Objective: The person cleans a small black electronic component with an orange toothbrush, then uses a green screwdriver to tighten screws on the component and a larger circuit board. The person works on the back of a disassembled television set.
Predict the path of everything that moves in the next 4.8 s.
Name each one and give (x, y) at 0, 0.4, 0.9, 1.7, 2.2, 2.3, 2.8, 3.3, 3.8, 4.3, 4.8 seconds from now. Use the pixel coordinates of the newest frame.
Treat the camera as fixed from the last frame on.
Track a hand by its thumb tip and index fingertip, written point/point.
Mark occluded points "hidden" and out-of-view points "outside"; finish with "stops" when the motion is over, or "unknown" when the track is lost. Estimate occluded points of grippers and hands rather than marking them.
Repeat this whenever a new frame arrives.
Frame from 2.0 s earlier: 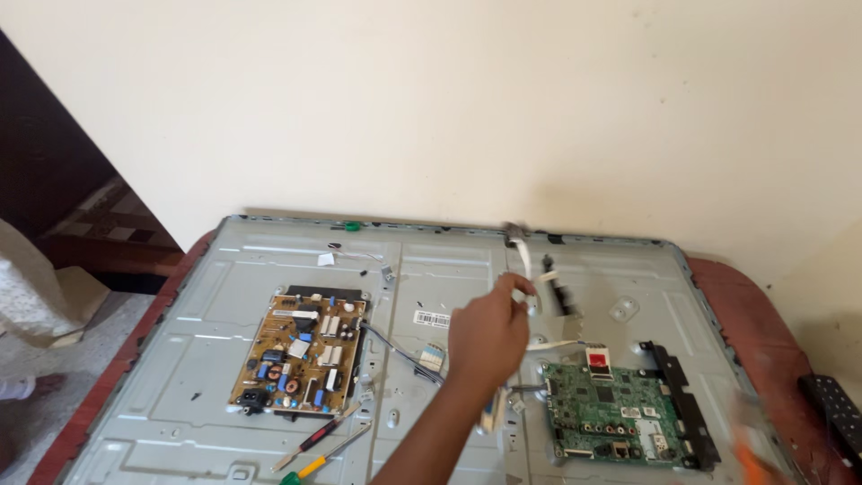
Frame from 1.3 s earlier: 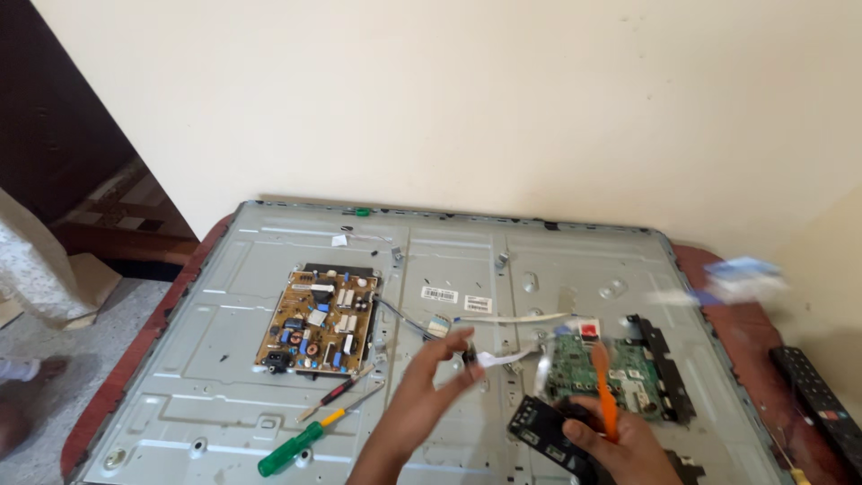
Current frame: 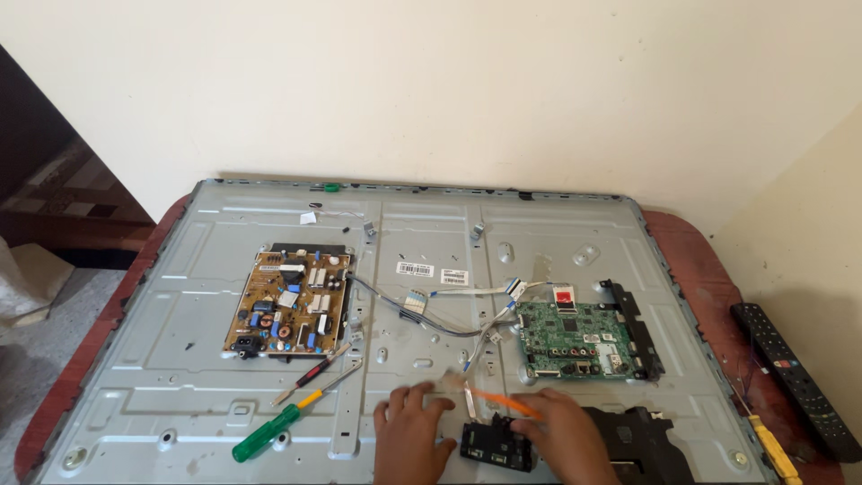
orange toothbrush: (501, 400) (505, 435) (555, 428) (571, 422) (562, 403) (565, 410) (553, 421) (515, 425) (531, 412) (533, 419) (544, 407)
left hand: (449, 449)/(451, 405) (475, 479)/(468, 425) (476, 482)/(466, 430) (475, 477)/(470, 429) (481, 473)/(472, 427) (484, 476)/(473, 425) (483, 476)/(467, 422) (476, 473)/(464, 428) (472, 462)/(466, 429) (470, 443)/(470, 441) (481, 443)/(474, 429)
right hand: (515, 427)/(518, 400) (525, 482)/(518, 428) (552, 453)/(552, 421) (557, 443)/(565, 429) (550, 425)/(556, 411) (555, 430)/(559, 416) (551, 449)/(556, 424) (519, 472)/(522, 411) (521, 453)/(532, 403) (523, 460)/(534, 419) (529, 442)/(538, 421)

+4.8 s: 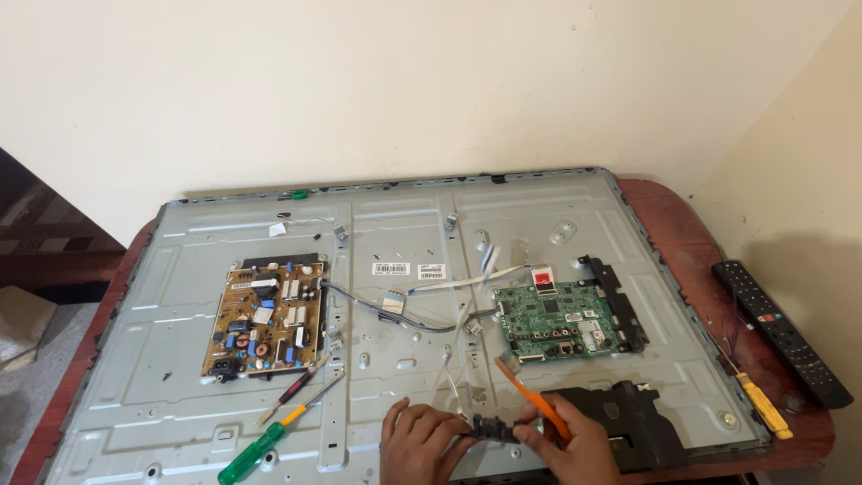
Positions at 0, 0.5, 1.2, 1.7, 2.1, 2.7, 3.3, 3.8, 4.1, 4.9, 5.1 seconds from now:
orange toothbrush: (532, 396) (500, 412) (503, 431) (528, 410) (525, 416) (505, 422) (490, 434) (490, 451) (491, 457) (491, 444) (507, 440)
small black electronic component: (490, 430) (493, 443) (490, 449) (493, 450) (493, 448) (488, 445) (486, 450) (485, 461) (486, 463) (482, 454) (482, 454)
left hand: (470, 441)/(461, 428) (475, 444)/(470, 428) (488, 474)/(474, 418) (483, 476)/(473, 426) (487, 475)/(475, 424) (488, 484)/(462, 418) (475, 482)/(454, 434) (478, 481)/(462, 441) (479, 481)/(462, 445) (466, 477)/(443, 443) (467, 484)/(447, 429)
right hand: (520, 433)/(528, 411) (525, 434)/(526, 417) (530, 454)/(512, 417) (533, 428)/(524, 419) (532, 441)/(524, 424) (515, 468)/(504, 406) (511, 482)/(498, 415) (513, 480)/(499, 424) (513, 480)/(502, 426) (510, 477)/(499, 416) (522, 466)/(509, 415)

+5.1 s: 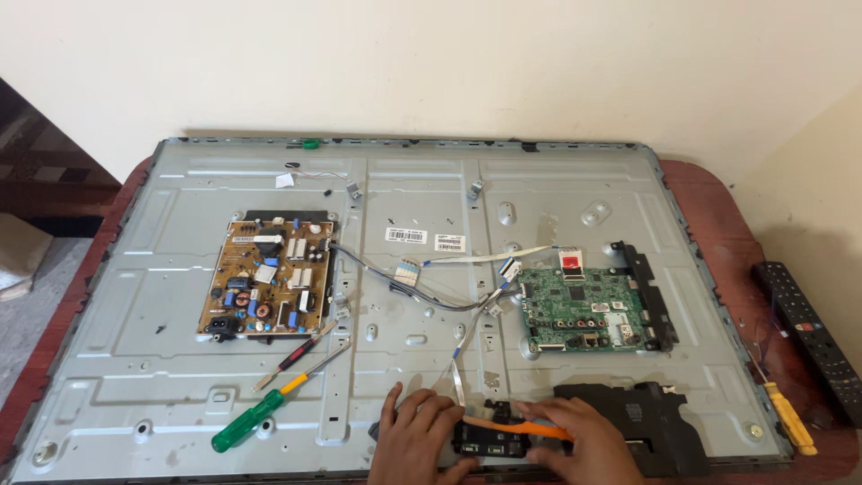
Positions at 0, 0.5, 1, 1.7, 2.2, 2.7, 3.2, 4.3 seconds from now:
orange toothbrush: (517, 427) (569, 384) (568, 382) (536, 412) (522, 421) (508, 430) stops
left hand: (472, 468)/(455, 410) (494, 462)/(489, 408) (496, 464)/(492, 413) (498, 470)/(494, 424) (498, 471)/(490, 428) (496, 468)/(485, 433) (500, 470)/(495, 417) (519, 475)/(502, 411)
right hand: (531, 455)/(521, 401) (557, 409)/(543, 386) (557, 408)/(543, 386) (546, 429)/(536, 409) (540, 458)/(524, 403) (532, 469)/(517, 397) stops

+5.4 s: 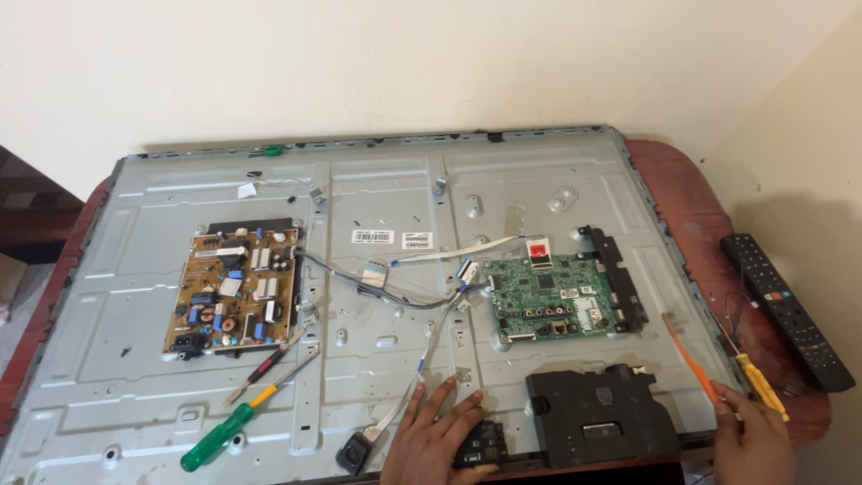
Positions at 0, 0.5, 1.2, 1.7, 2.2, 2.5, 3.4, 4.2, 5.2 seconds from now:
orange toothbrush: (694, 366) (666, 351) (669, 366) stops
right hand: (714, 404)/(715, 384) (674, 379)/(681, 358) (739, 311)/(744, 302) (718, 298)/(724, 296) (669, 333)/(664, 326) (520, 423)/(512, 410) (517, 438)/(510, 424) (518, 444)/(511, 433) (511, 447)/(504, 432)

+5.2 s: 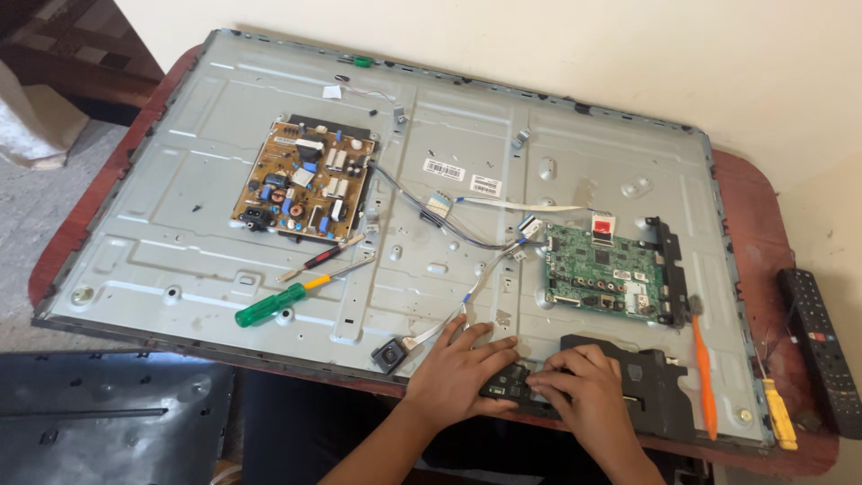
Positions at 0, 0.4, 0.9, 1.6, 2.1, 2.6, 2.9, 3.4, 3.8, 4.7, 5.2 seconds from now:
green-handled screwdriver: (294, 292) (294, 292) (294, 292) (294, 292) (294, 292) (294, 292) (294, 292) (294, 292) (274, 315) (601, 387) (592, 387)
left hand: (513, 411)/(512, 355) (513, 411)/(511, 354) (513, 412)/(512, 355) (512, 414)/(512, 356) (513, 413)/(512, 355) (511, 412)/(512, 355) (513, 413)/(513, 355) (506, 392)/(512, 350) (501, 385)/(510, 356) (511, 411)/(509, 355) (512, 409)/(510, 355)
right hand: (535, 392)/(532, 377) (536, 389)/(530, 379) (534, 388)/(529, 374) (534, 389)/(531, 378) (534, 387)/(532, 373) (535, 384)/(533, 373) (544, 323)/(541, 310) (338, 301)/(310, 280) (282, 309)/(268, 296) (605, 387)/(619, 378) (593, 387)/(602, 377)

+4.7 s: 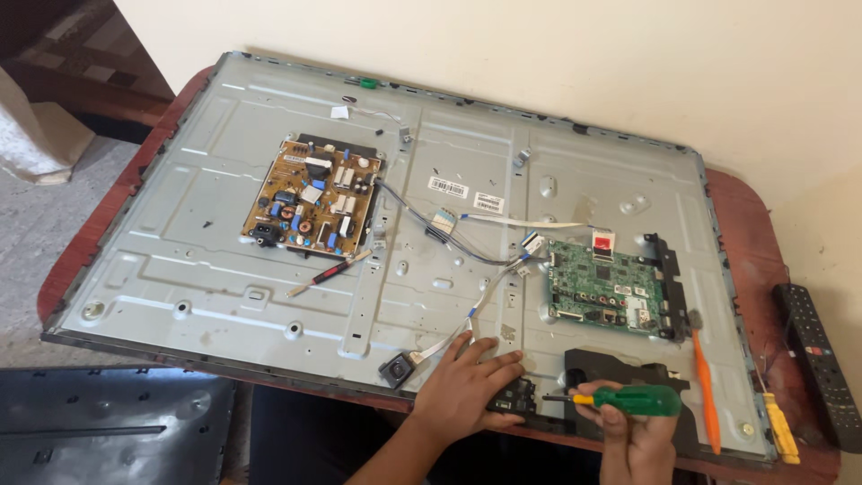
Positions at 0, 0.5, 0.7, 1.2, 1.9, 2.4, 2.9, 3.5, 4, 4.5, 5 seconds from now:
green-handled screwdriver: (609, 399) (600, 399) (598, 399) (587, 390) (585, 383) (584, 387) (584, 384) (582, 391) (588, 391) (585, 385) (583, 397)
right hand: (614, 397)/(627, 388) (601, 398)/(609, 388) (598, 397)/(602, 389) (586, 401)/(632, 365) (587, 386)/(616, 353) (601, 384)/(611, 361) (611, 391)/(616, 364) (612, 396)/(619, 370) (617, 396)/(619, 373) (622, 396)/(624, 364) (607, 407)/(607, 385)

